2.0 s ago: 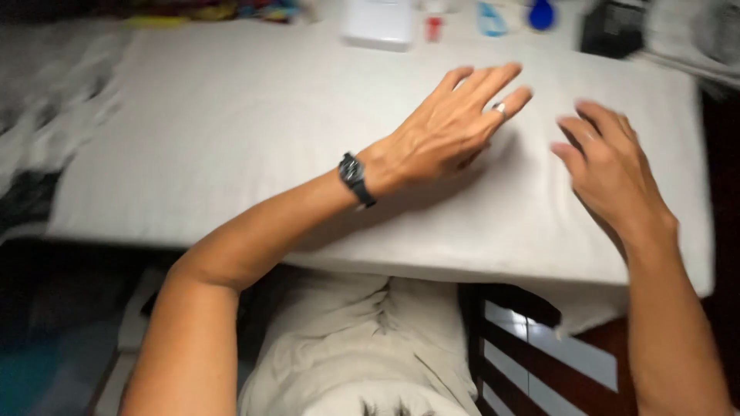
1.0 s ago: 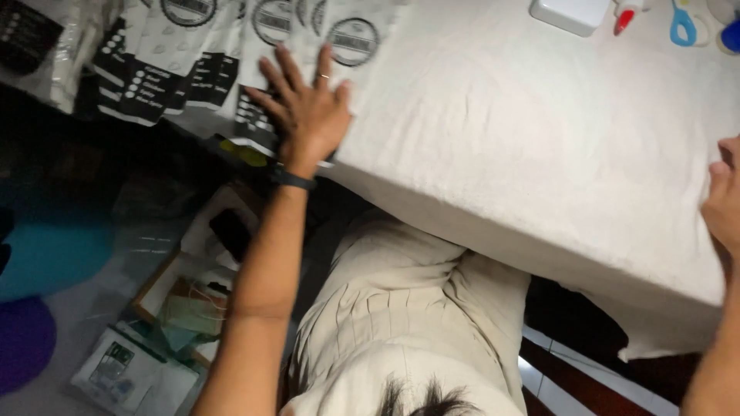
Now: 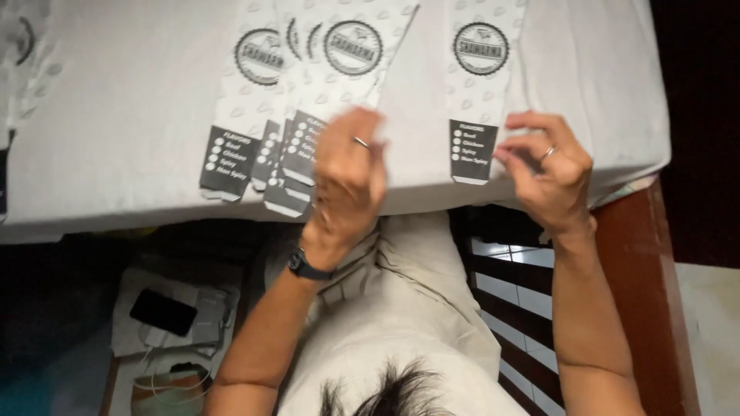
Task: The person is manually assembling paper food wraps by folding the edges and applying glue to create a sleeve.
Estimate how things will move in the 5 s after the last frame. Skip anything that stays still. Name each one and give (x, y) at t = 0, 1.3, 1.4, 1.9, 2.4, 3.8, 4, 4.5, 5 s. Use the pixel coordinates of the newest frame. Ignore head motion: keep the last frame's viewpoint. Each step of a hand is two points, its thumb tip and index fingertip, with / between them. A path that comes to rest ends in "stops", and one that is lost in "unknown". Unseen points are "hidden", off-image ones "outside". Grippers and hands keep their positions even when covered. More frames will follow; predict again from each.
black-and-white shawarma paper sleeve: (478, 75) (485, 68) (484, 67) (486, 63) (600, 60) (651, 66) (651, 66) (651, 66) (664, 74)
black-and-white shawarma paper sleeve: (343, 76) (343, 76) (343, 76) (343, 76) (359, 77) (490, 69) (487, 71) (486, 70) (595, 69)
left hand: (383, 140)/(377, 115) (479, 170)/(475, 168) (474, 168)/(474, 165) (466, 170)/(476, 167) (397, 157)/(389, 114) (487, 173)/(482, 165) (484, 166)/(480, 164) (479, 169)/(490, 136) (584, 161)/(596, 130)
right hand: (490, 152)/(497, 147) (492, 166)/(499, 167) (491, 166)/(501, 167) (492, 158)/(489, 144) (596, 148)/(595, 127) (499, 169)/(503, 167) (497, 163)/(506, 165) (571, 152)/(570, 144) (655, 150)/(656, 131)

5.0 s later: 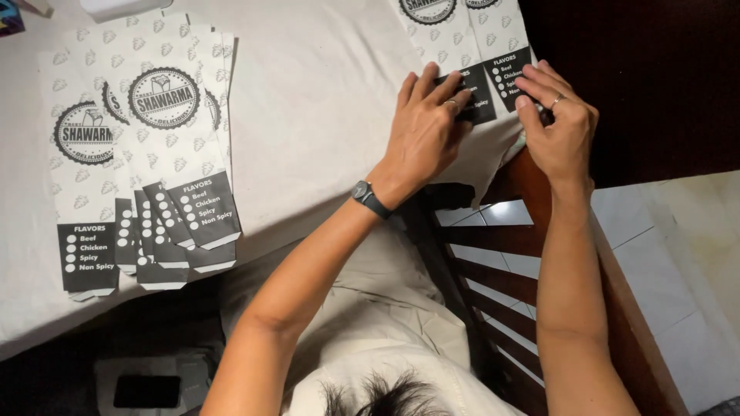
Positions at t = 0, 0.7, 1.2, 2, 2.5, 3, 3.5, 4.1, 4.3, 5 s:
black-and-white shawarma paper sleeve: (499, 21) (480, 24) (480, 24) (480, 24) (480, 24) (480, 24) (497, 27) stops
black-and-white shawarma paper sleeve: (177, 127) (177, 127) (257, 100) (320, 73) (317, 78) (327, 74) (362, 59) (376, 52) (394, 52) (400, 48)
black-and-white shawarma paper sleeve: hidden hidden (216, 104) (183, 120) stops
left hand: (466, 127)/(466, 92) (383, 139)/(372, 109) (299, 164)/(277, 125) (368, 181)/(358, 157) (366, 173)/(360, 168) (359, 177)/(360, 147) (387, 159)/(388, 124) (398, 154)/(403, 120) (413, 150)/(417, 116) (423, 147)/(423, 116)
right hand: (523, 97)/(518, 79) (535, 99)/(536, 83) (401, 129)/(398, 121) (370, 182)/(370, 159) (371, 167)/(377, 165) (413, 142)/(403, 141) (529, 95)/(516, 80) (458, 116)/(455, 103) (471, 112)/(464, 101) (481, 113)/(472, 103)

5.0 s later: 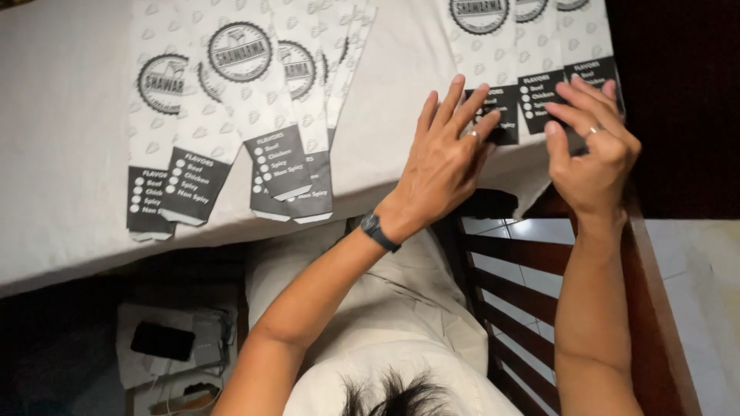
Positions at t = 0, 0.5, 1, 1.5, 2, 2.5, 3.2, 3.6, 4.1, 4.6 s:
black-and-white shawarma paper sleeve: (484, 42) (472, 51) (472, 51) (472, 51) (472, 51) (484, 51) (490, 51) (490, 52) (489, 52) (473, 56)
black-and-white shawarma paper sleeve: hidden (318, 88) (358, 72) (359, 74) (363, 72) (402, 64) (433, 58) (434, 58) (435, 58) (423, 62)
black-and-white shawarma paper sleeve: (302, 102) (305, 101) (295, 103) (293, 101) (293, 101) (293, 101) (293, 101) (293, 101) (293, 101) (255, 110)
black-and-white shawarma paper sleeve: (254, 86) (251, 87) (227, 89) (227, 89) (227, 89) (227, 89) (227, 89) (227, 89) (227, 89) (184, 109)
left hand: (486, 146)/(493, 114) (291, 168)/(284, 131) (328, 177)/(328, 154) (395, 181)/(390, 169) (386, 168)/(389, 162) (419, 166)/(424, 138) (439, 158)/(448, 129) (441, 157)/(450, 130) (433, 157)/(438, 129) (294, 139)/(299, 102)
right hand: (554, 119)/(547, 107) (313, 231)/(303, 198) (383, 187)/(388, 150) (396, 179)/(398, 171) (402, 165)/(406, 162) (481, 140)/(483, 124) (533, 127)/(533, 113) (508, 138)/(511, 124) (505, 135)/(505, 125) (329, 177)/(328, 130)

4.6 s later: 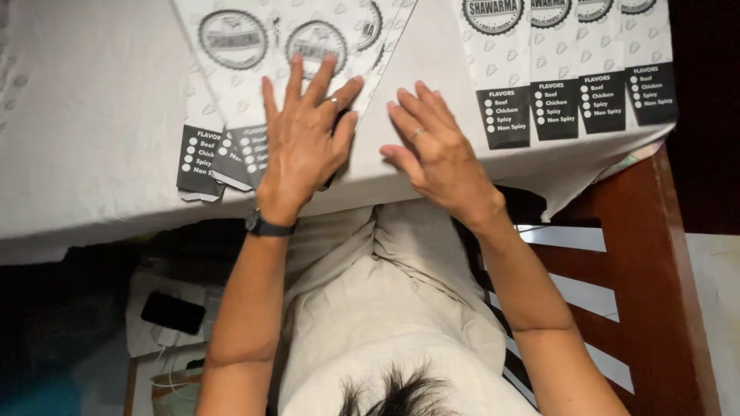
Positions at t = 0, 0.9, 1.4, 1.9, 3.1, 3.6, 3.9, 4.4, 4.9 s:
black-and-white shawarma paper sleeve: (312, 83) (392, 52) (395, 57) (394, 59) (448, 51) (445, 52) (446, 57) stops
black-and-white shawarma paper sleeve: hidden (275, 77) (275, 77) (275, 77) (275, 77) (274, 76) (372, 72) (391, 57) (388, 56)
black-and-white shawarma paper sleeve: (246, 74) (137, 131) stops
left hand: (351, 115)/(358, 79) (377, 168)/(378, 151) (411, 173)/(407, 155) (407, 159)/(405, 154) (451, 156)/(462, 128) (337, 151)/(288, 114) (383, 150)/(379, 108) (414, 117)/(406, 81) (415, 174)/(407, 157)
right hand: (381, 155)/(388, 107) (411, 128)/(405, 106) (416, 170)/(420, 157) (419, 155)/(430, 158) (501, 139)/(502, 125) (449, 151)/(449, 129) (429, 146)/(434, 123) (434, 149)/(441, 123) (412, 168)/(417, 151)

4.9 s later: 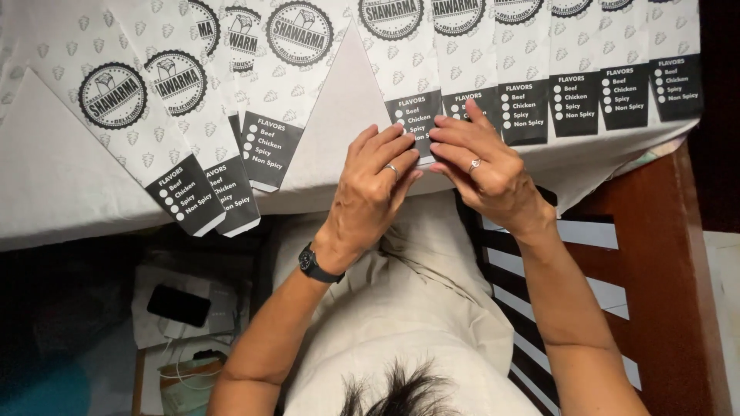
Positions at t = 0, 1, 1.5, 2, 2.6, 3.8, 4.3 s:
black-and-white shawarma paper sleeve: (400, 46) (406, 49) (405, 63) stops
black-and-white shawarma paper sleeve: (287, 68) (285, 71) (329, 74) (351, 59) stops
left hand: (426, 171)/(418, 153) (326, 142)/(311, 120) (369, 157)/(366, 119) (359, 157)/(371, 118) (377, 186)/(368, 171) (364, 165)/(359, 168) (370, 161)/(361, 158)
right hand: (424, 165)/(429, 147) (437, 149)/(429, 144) (436, 151)/(424, 143) (436, 153)/(420, 144) (394, 172)/(388, 159) (378, 159)/(389, 162) (379, 159)/(390, 157)

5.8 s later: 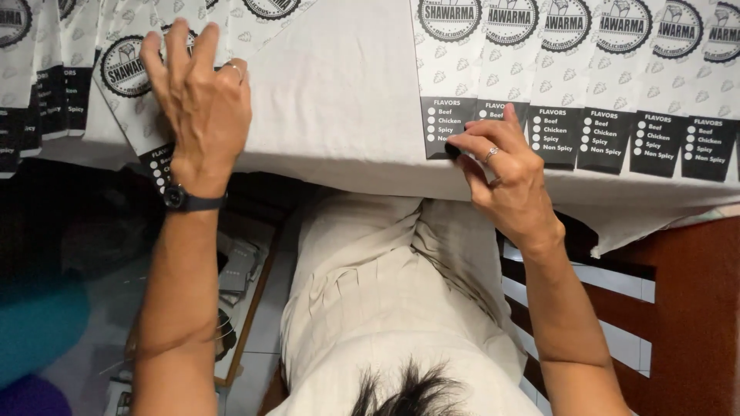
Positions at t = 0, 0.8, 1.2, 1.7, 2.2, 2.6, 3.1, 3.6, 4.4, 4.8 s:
black-and-white shawarma paper sleeve: (249, 23) (356, 49) (360, 52) (345, 54) (400, 47) (406, 48) stops
left hand: (244, 69)/(234, 66) (331, 88)/(338, 65) (349, 90)/(346, 52) (321, 100)/(343, 65) (403, 93)/(399, 50) (398, 104)/(393, 91) (399, 161)/(392, 148) (391, 152)/(388, 154) (401, 148)/(389, 141) (384, 141)/(387, 136)
right hand: (459, 153)/(452, 140) (464, 153)/(456, 142) (465, 153)/(456, 142) (471, 153)/(456, 142) (473, 155)/(456, 138) (475, 156)/(459, 137) (410, 159)/(418, 150) (413, 151)/(418, 155) (414, 147)/(419, 145) (418, 150)/(418, 144)

